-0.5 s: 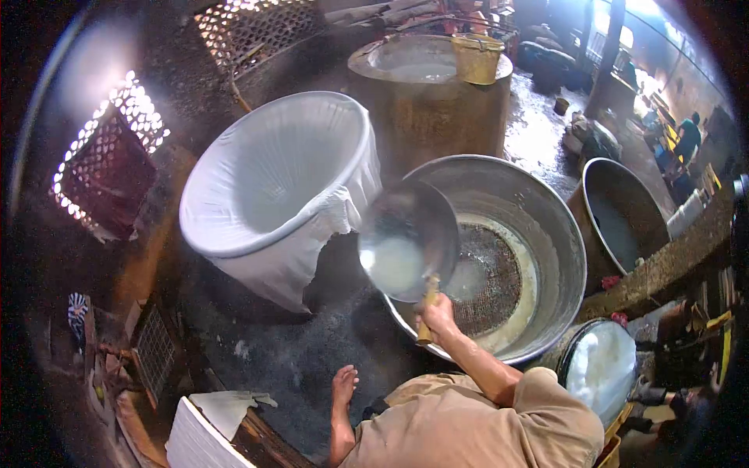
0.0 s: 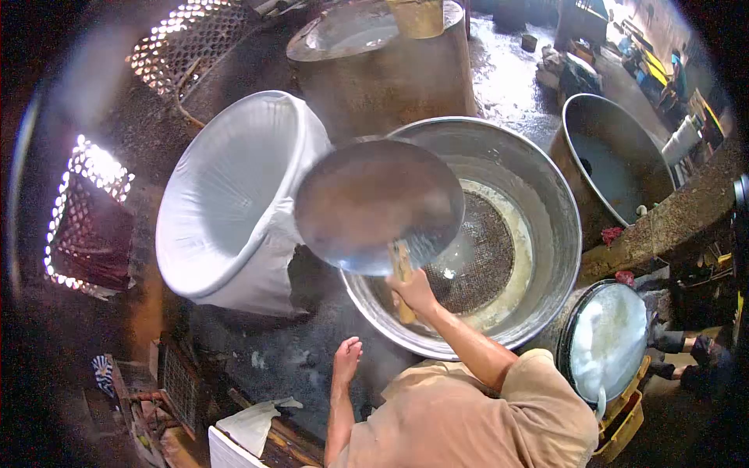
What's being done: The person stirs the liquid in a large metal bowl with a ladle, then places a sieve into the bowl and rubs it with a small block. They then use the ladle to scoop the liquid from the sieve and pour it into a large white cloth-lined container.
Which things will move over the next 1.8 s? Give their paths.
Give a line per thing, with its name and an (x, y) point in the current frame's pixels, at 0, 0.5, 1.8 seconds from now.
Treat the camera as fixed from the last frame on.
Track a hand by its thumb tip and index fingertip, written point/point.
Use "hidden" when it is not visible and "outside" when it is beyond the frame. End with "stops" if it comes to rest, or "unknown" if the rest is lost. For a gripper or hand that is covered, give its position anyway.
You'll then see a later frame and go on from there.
large metal ladle with wooden handle: (380, 211) (475, 221) (389, 246)
left hand: (357, 341)/(357, 337) (374, 325)/(372, 330) (341, 381)/(340, 375)
right hand: (391, 277)/(396, 282) (496, 243)/(499, 243) (406, 299)/(408, 296)

